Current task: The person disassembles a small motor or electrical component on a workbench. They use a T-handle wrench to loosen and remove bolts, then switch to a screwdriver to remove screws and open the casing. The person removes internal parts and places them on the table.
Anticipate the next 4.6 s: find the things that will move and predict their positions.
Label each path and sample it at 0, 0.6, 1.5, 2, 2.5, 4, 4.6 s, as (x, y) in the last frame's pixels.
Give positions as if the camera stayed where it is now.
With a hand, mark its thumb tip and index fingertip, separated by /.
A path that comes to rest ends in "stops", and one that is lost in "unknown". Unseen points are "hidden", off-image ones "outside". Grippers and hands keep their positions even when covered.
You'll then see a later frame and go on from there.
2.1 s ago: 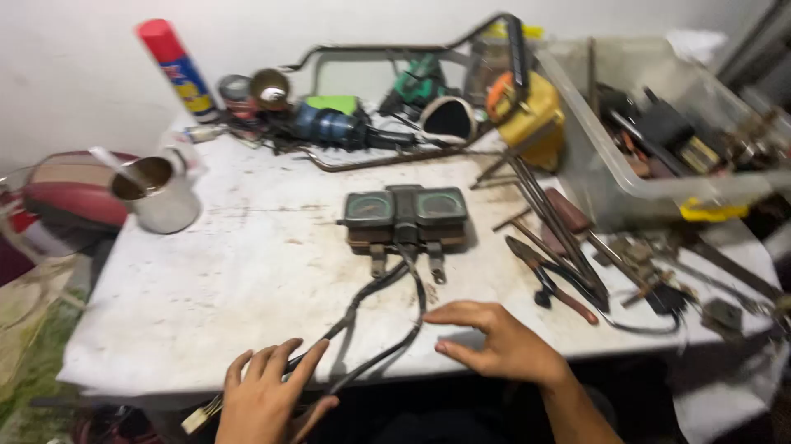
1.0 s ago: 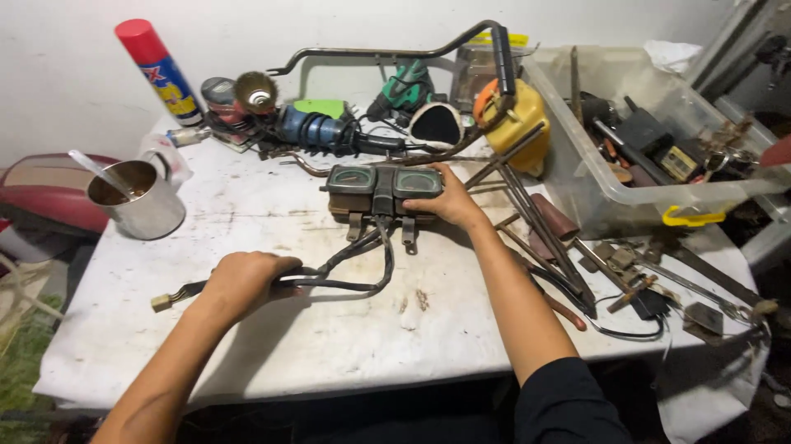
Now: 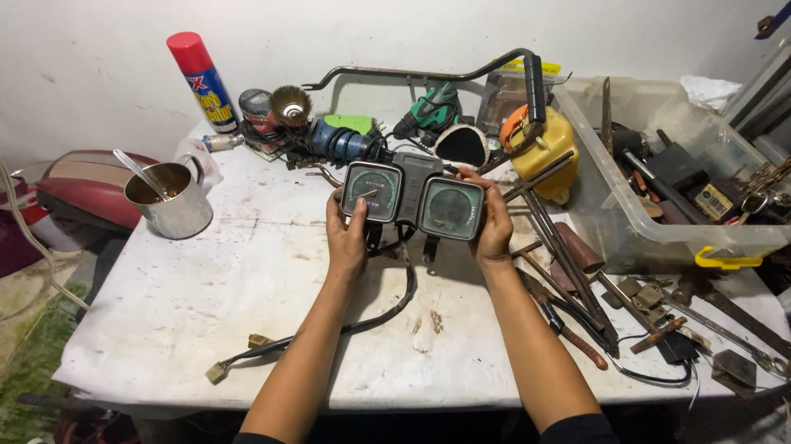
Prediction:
twin-dial motorcycle gauge cluster with cables: (413, 199) (408, 200) (414, 197) (429, 155) (425, 209) (408, 252) (410, 256)
left hand: (361, 198)/(345, 186) (359, 211)/(338, 194) (360, 201)/(347, 183) (279, 137)/(360, 130) (366, 195)/(362, 182) (368, 226)/(368, 224) (367, 226)/(369, 221)
right hand: (491, 188)/(465, 181) (477, 191)/(459, 178) (452, 199)/(459, 201) (464, 188)/(514, 116) (481, 251)/(504, 163) (467, 209)/(452, 224) (536, 227)/(554, 218)

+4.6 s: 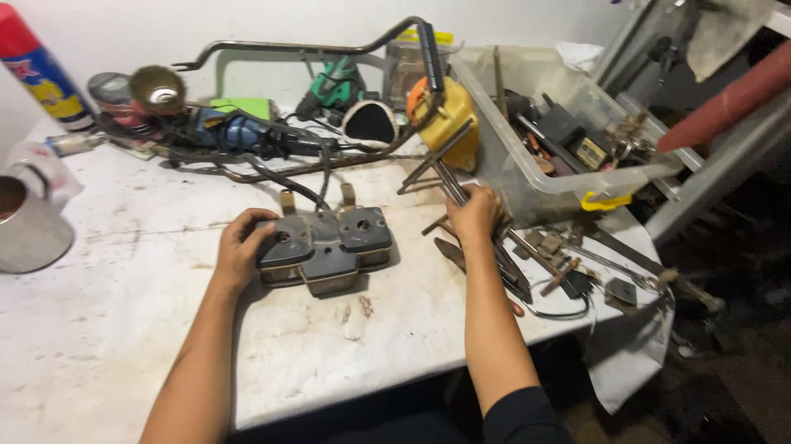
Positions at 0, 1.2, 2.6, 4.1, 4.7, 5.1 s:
rusty T-handle socket wrench: (454, 238) (373, 152) (345, 177) (333, 172) (346, 175) (349, 170)
left hand: (273, 224)/(276, 218) (273, 218)/(279, 213) (322, 137)/(322, 110) (344, 180)/(342, 169) (357, 206)/(356, 204) (355, 208)/(355, 190)
right hand: (447, 200)/(462, 190) (406, 109)/(375, 131) (342, 164)/(337, 158) (335, 74)/(314, 109) (317, 144)/(340, 142) (341, 90)/(341, 133)

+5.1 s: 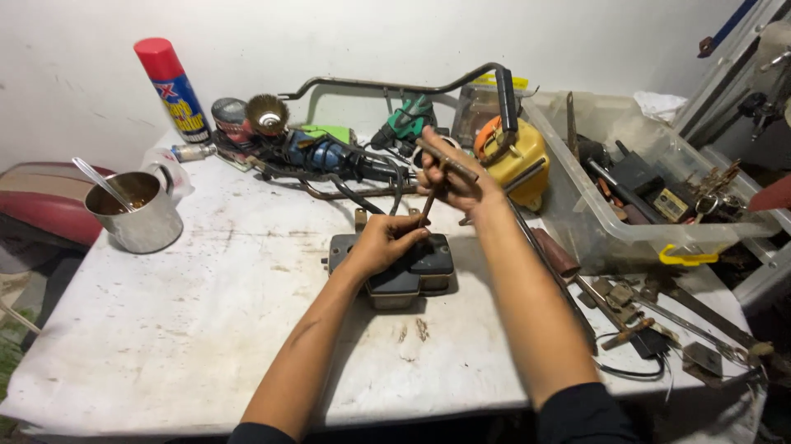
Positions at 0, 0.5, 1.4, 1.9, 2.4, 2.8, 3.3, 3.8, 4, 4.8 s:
rusty T-handle socket wrench: (433, 197) (426, 195) (415, 197) (428, 197) (425, 195) (422, 199) (431, 194) (430, 203) (424, 202) (434, 208)
left hand: (428, 233)/(430, 216) (428, 238)/(429, 222) (422, 233)/(421, 220) (425, 237)/(426, 223) (423, 232)/(423, 213) (426, 234)/(426, 220) (424, 230)/(429, 218) (427, 231)/(420, 222) (417, 231)/(410, 212) (430, 237)/(424, 226)
right hand: (435, 126)/(429, 163) (445, 175)/(432, 166) (396, 161)/(446, 182) (381, 134)/(439, 187) (419, 137)/(459, 158) (443, 175)/(448, 138) (406, 196)/(421, 188) (405, 217)/(416, 195) (408, 209)/(416, 199) (411, 212)/(422, 196)

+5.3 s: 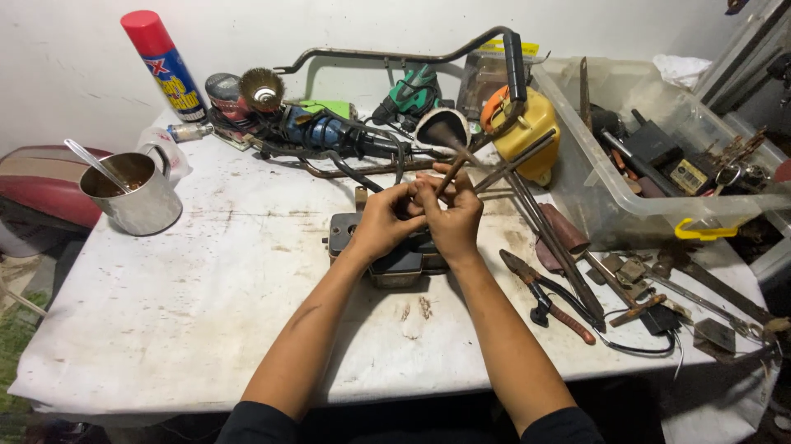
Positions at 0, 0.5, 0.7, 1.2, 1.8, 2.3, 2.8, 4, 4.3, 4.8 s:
rusty T-handle socket wrench: (442, 185) (445, 180) (501, 169) (478, 179) (474, 178) (453, 183) (455, 183) (428, 174) (441, 209) (595, 253)
left hand: (433, 216)/(425, 200) (409, 225)/(414, 215) (412, 228)/(416, 223) (434, 213)/(434, 192) (397, 201)/(387, 182) (385, 207)/(385, 186) (386, 207)/(386, 186) (354, 159)/(362, 164) (383, 177)/(391, 181) (423, 206)/(426, 194)
right hand: (419, 184)/(433, 164) (425, 181)/(420, 178) (497, 158)/(481, 156) (472, 163)/(455, 169) (455, 165)/(442, 170) (439, 176)/(427, 192) (436, 178)/(424, 193) (498, 148)/(513, 151) (487, 192)/(449, 206) (559, 221)/(573, 203)

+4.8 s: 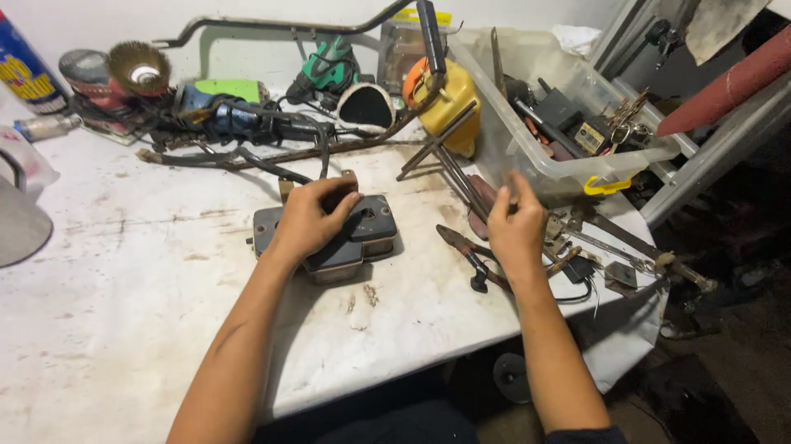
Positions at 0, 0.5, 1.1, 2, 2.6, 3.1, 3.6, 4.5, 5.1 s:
rusty T-handle socket wrench: (525, 222) (505, 217) (430, 201) (396, 157) (392, 168) (391, 156) (399, 154) (426, 192) (404, 217)
left hand: (357, 194)/(358, 180) (358, 192)/(355, 173) (355, 201)/(349, 170) (395, 202)/(379, 213) (392, 211)/(383, 207) (392, 210)/(380, 209) (391, 203)/(391, 197) (393, 216)/(381, 211) (392, 222)/(376, 215)
right hand: (491, 195)/(501, 176) (492, 201)/(473, 185) (454, 206)/(435, 197) (370, 106)/(400, 121) (362, 114)/(401, 134) (378, 174)/(395, 172) (385, 163)/(390, 172) (419, 178)/(411, 181) (395, 201)/(392, 206)

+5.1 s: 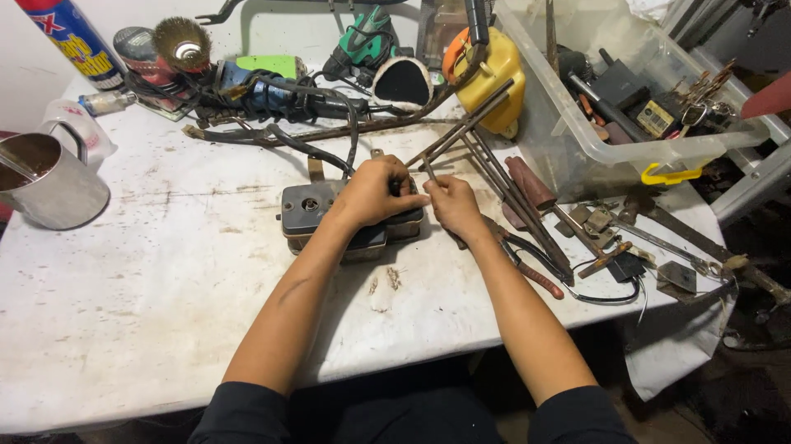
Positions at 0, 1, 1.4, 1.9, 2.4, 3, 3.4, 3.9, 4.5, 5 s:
rusty T-handle socket wrench: (439, 197) (434, 219) (434, 219) (434, 219) (434, 219) (444, 211) (375, 126) (320, 143) (306, 142) (308, 134)
left hand: (423, 202)/(407, 194) (310, 205)/(304, 184) (309, 206)/(305, 187) (310, 206)/(306, 184) (309, 206)/(310, 189) (303, 208)/(307, 187) (303, 207)/(306, 187) (301, 210)/(307, 189) (253, 149)/(272, 126) (327, 71)/(324, 77)
right hand: (429, 180)/(426, 186) (414, 197)/(407, 189) (455, 177)/(455, 173) (502, 156)/(504, 148) (451, 195)/(454, 185) (435, 200)/(437, 196) (369, 143)/(370, 125) (318, 159)/(319, 147) (306, 165)/(312, 160) (312, 166)/(307, 164)

